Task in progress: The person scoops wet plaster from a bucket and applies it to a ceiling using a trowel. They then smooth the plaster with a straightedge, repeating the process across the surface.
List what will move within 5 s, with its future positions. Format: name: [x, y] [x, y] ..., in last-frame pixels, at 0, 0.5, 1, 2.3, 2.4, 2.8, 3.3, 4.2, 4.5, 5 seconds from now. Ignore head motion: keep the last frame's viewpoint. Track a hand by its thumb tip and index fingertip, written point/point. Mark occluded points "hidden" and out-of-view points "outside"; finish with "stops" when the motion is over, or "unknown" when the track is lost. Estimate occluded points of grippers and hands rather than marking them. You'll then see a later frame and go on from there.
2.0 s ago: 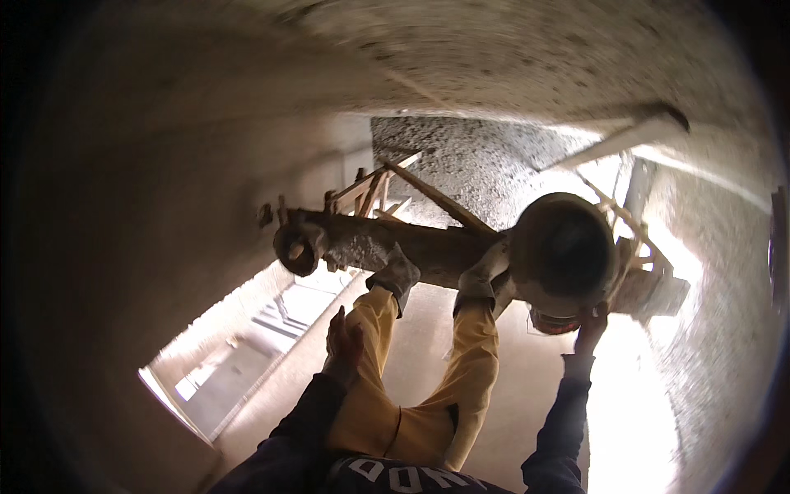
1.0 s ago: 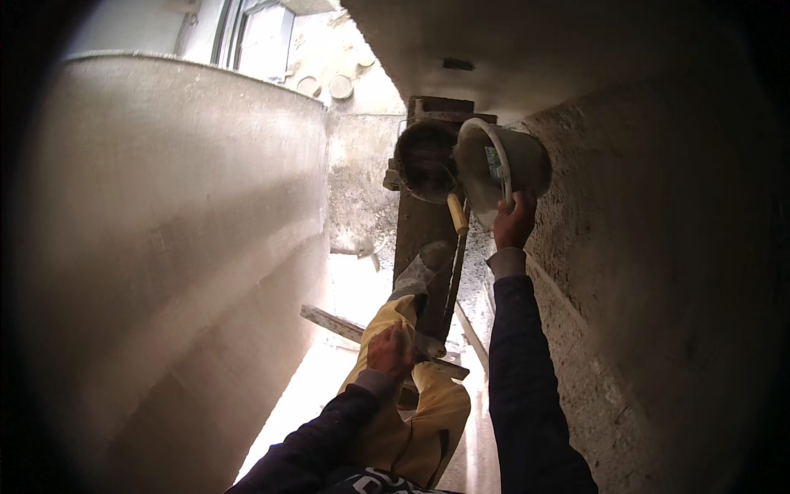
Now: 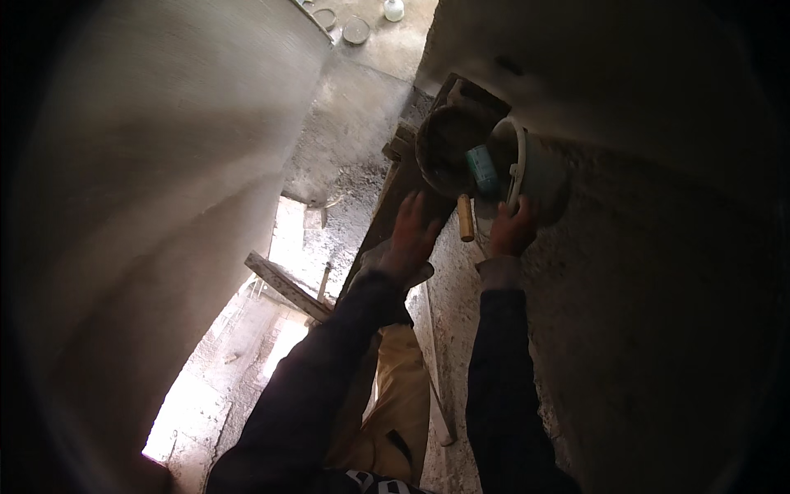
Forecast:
pale plastic basin: [526, 178] [550, 197] [500, 210] [369, 62] stops
small teal plastic cup: [483, 168] [513, 179] [452, 240] [340, 299] [335, 308] [347, 321] [353, 323] hidden hidden hidden
wooden-handled trowel: [463, 196] [463, 196] hidden [487, 196] [475, 196] [483, 192] [540, 197] [466, 184] [442, 182] [456, 187]
left hand: [435, 227]/[424, 199] [513, 192]/[515, 176] [447, 272]/[447, 256] [344, 314]/[344, 312] [340, 323]/[340, 322] [358, 334]/[355, 332] [361, 335]/[352, 331] [424, 138]/[415, 125] [418, 159]/[410, 145] [403, 167]/[393, 160]
right hand: [504, 205]/[519, 198] [555, 248]/[568, 247] [514, 291]/[527, 285] [483, 212]/[493, 210] [471, 211]/[481, 212] [480, 210]/[487, 208] [544, 213]/[556, 197] [452, 209]/[460, 202] [430, 202]/[433, 199] [465, 218]/[473, 207]

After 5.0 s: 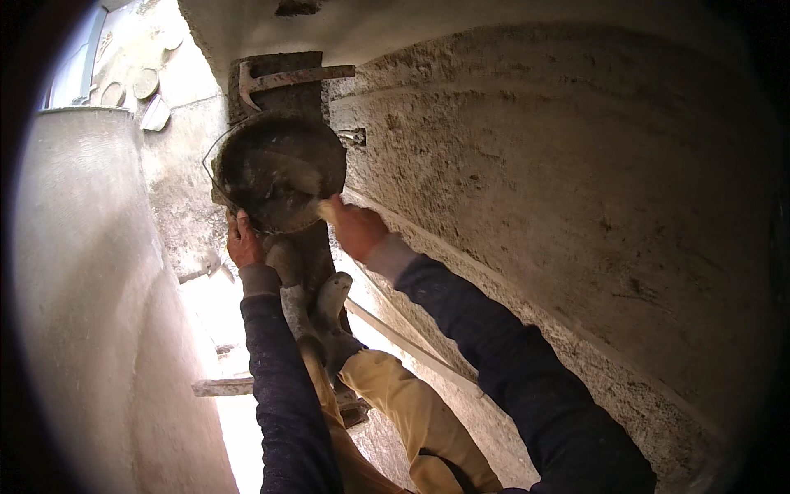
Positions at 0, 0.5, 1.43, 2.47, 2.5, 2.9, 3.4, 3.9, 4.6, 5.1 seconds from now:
wooden-handled trowel: [305, 198] [330, 176] [313, 186] [327, 188] [326, 192] [312, 196] [309, 194] [329, 186] [331, 205] [336, 195]
left hand: [240, 215]/[228, 210] [245, 214]/[235, 212] [247, 204]/[235, 201] [254, 212]/[245, 207] [254, 212]/[244, 206] [253, 213]/[240, 209] [256, 212]/[246, 208] [265, 209]/[250, 204] [268, 211]/[252, 207] [276, 206]/[260, 202]
right hand: [337, 223]/[338, 204] [377, 203]/[373, 189] [336, 209]/[334, 196] [347, 210]/[345, 192] [346, 215]/[344, 196] [344, 235]/[349, 216] [344, 223]/[346, 206] [332, 207]/[342, 194] [379, 231]/[381, 213] [347, 213]/[350, 191]

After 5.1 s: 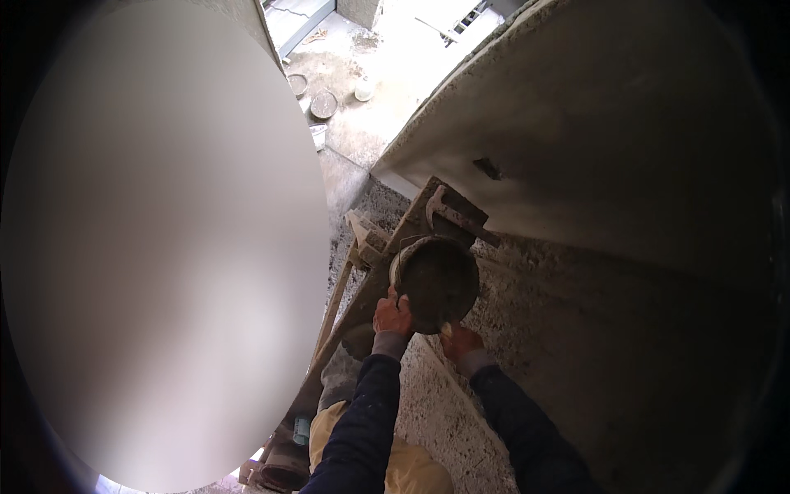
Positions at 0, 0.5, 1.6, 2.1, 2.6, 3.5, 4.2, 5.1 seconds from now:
wooden-handled trowel: [443, 321] [454, 313] [432, 316] [451, 317] [453, 309] [529, 371] [502, 347] [460, 336]
left hand: [404, 299]/[390, 287] [403, 296]/[390, 283] [394, 294]/[381, 283] [379, 286]/[369, 291] [391, 289]/[380, 284] [381, 366]/[374, 333] [402, 424]/[394, 403] [421, 420]/[418, 399]
right hand: [444, 338]/[453, 324] [452, 324]/[465, 315] [429, 328]/[441, 319] [457, 326]/[457, 323] [452, 325]/[459, 318] [528, 375]/[521, 377] [509, 391]/[520, 379] [470, 370]/[468, 362]

